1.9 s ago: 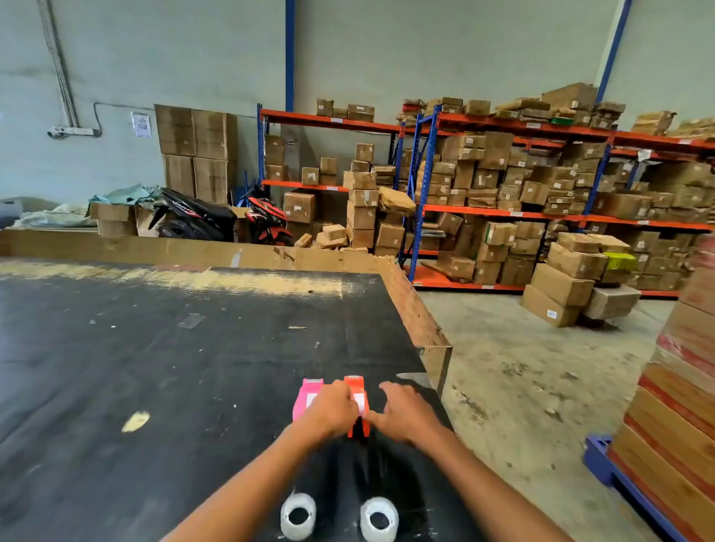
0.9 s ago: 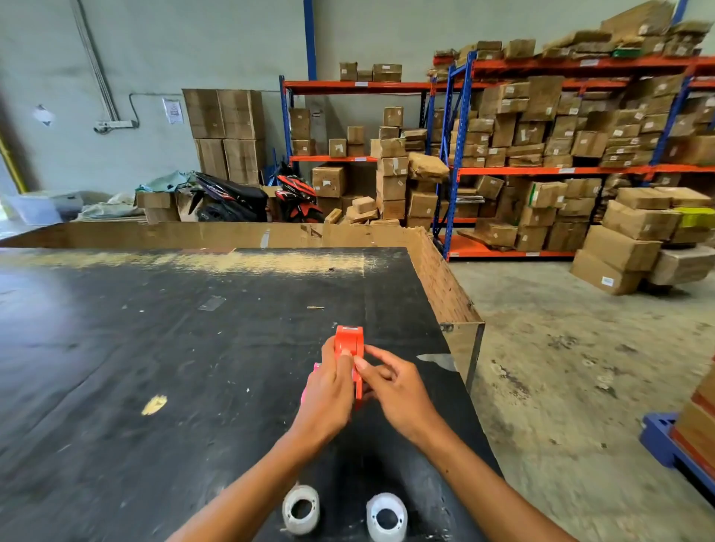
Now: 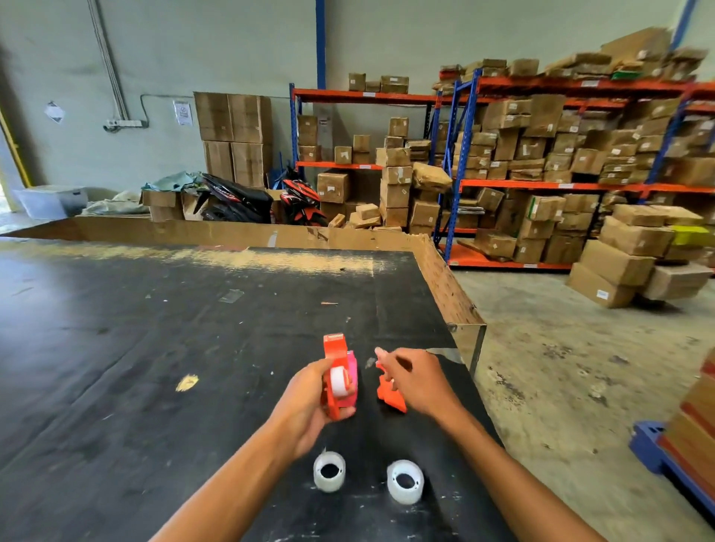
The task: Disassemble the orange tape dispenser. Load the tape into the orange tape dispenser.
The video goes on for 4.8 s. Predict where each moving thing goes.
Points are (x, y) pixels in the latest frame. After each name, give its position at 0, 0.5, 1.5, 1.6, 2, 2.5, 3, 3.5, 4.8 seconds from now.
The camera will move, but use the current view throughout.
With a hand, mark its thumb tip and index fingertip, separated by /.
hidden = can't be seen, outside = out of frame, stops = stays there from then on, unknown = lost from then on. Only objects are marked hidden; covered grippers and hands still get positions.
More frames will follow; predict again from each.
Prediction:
orange tape dispenser body: (335, 374) (365, 434) (297, 498) (305, 499) (339, 462) (318, 389) (322, 381) (358, 395) (335, 396)
orange dispenser side cover: (390, 392) (386, 393) (386, 393) (386, 393) (386, 393) (389, 395) (374, 377) (380, 394) (358, 402)
thin white tape roll: (338, 381) (440, 458) hidden hidden hidden (464, 505) stops
clear tape roll: (404, 482) (404, 482) (332, 504) (340, 506) (357, 469) (328, 398) (329, 390) (363, 405) (342, 415)
left hand: (338, 359)/(357, 365) (363, 423)/(376, 421) (302, 491)/(316, 481) (309, 491)/(324, 479) (344, 455)/(355, 450) (317, 379)/(332, 382) (320, 371)/(333, 373) (354, 383)/(369, 391) (330, 385)/(347, 365)
right hand: (377, 349)/(384, 377) (430, 469)/(436, 455) (324, 522)/(320, 490) (331, 525)/(326, 490) (351, 494)/(347, 458) (369, 347)/(367, 370) (371, 369)/(365, 363) (377, 393)/(373, 371) (347, 411)/(336, 383)

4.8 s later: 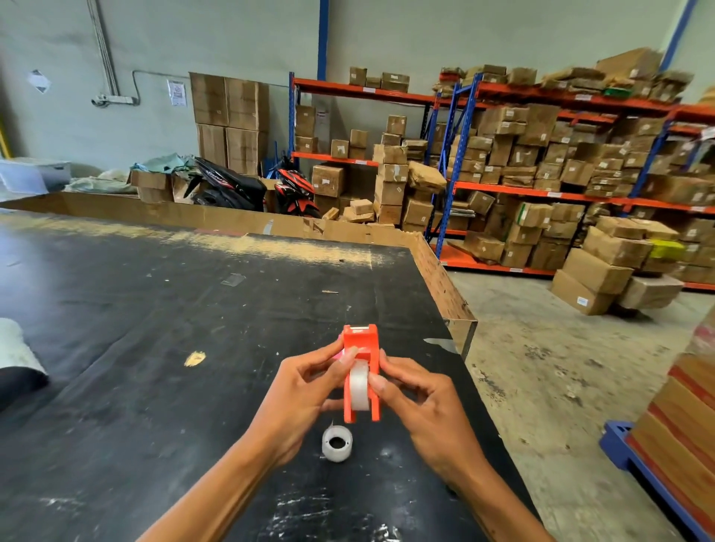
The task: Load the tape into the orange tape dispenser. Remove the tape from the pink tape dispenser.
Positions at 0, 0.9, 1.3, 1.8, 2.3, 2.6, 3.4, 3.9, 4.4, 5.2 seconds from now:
orange tape dispenser body: (357, 367) (325, 422) (315, 432) (331, 416) (368, 379) (380, 362) (390, 353) stops
orange dispenser side cover: (374, 374) (340, 441) (327, 468) (343, 432) (379, 388) (392, 365) (401, 360) (394, 369) stops
clear tape roll: (360, 386) (328, 443) (317, 457) (330, 434) (362, 398) (379, 368) (391, 357) hidden hidden (383, 363)
thin white tape roll: (347, 355) (347, 355) (347, 355) (347, 355) (347, 355) (347, 355) (347, 355) (347, 355) (346, 354) (369, 403)
left hand: (352, 356)/(366, 340) (319, 405)/(333, 374) (311, 410)/(327, 379) (330, 397)/(347, 366) (375, 380)/(379, 342) (383, 346)/(387, 347) (390, 351)/(406, 364) (351, 365)/(341, 345) (359, 367)/(338, 372) (358, 397)/(370, 416)
right hand: (369, 379)/(360, 354) (315, 462)/(322, 405) (313, 436)/(320, 436) (349, 349)/(352, 357) (378, 334)/(380, 347) (400, 326)/(397, 345) (395, 351)/(388, 355) (358, 348)/(353, 344) (352, 355)/(354, 351) (361, 419)/(357, 384)

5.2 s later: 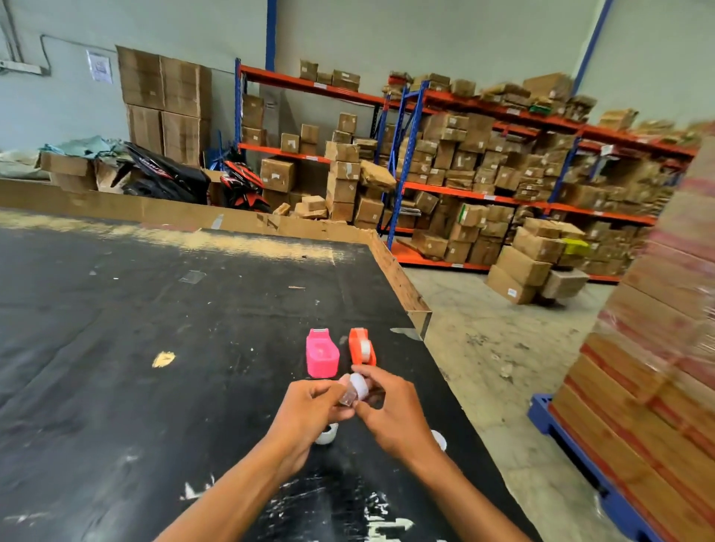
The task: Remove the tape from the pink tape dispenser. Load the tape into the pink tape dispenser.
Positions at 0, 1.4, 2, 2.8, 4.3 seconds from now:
clear tape roll: (326, 434) (317, 430) (323, 378) (325, 344) (325, 346)
left hand: (347, 382)/(359, 399) (303, 426)/(321, 433) (327, 374)/(337, 377) (308, 356)/(318, 343) (311, 352)/(315, 343)
right hand: (352, 402)/(346, 371) (311, 451)/(326, 394) (317, 386)/(315, 389) (322, 343)/(328, 350) (316, 330)/(319, 332)

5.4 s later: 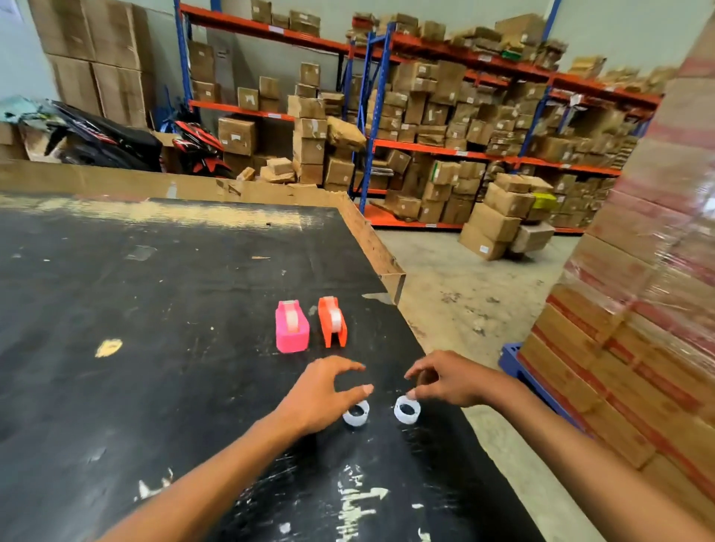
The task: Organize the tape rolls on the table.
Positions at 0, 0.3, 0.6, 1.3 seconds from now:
thin white tape roll: (407, 409) (396, 412) (286, 376) (245, 348)
thin white tape roll: (356, 413) (344, 415) (225, 370) (202, 352)
left hand: (371, 386)/(365, 364) (355, 419)/(357, 398) (239, 371)/(240, 352) (218, 357)/(214, 326)
right hand: (406, 394)/(404, 377) (387, 421)/(387, 399) (282, 384)/(282, 372) (254, 346)/(263, 334)

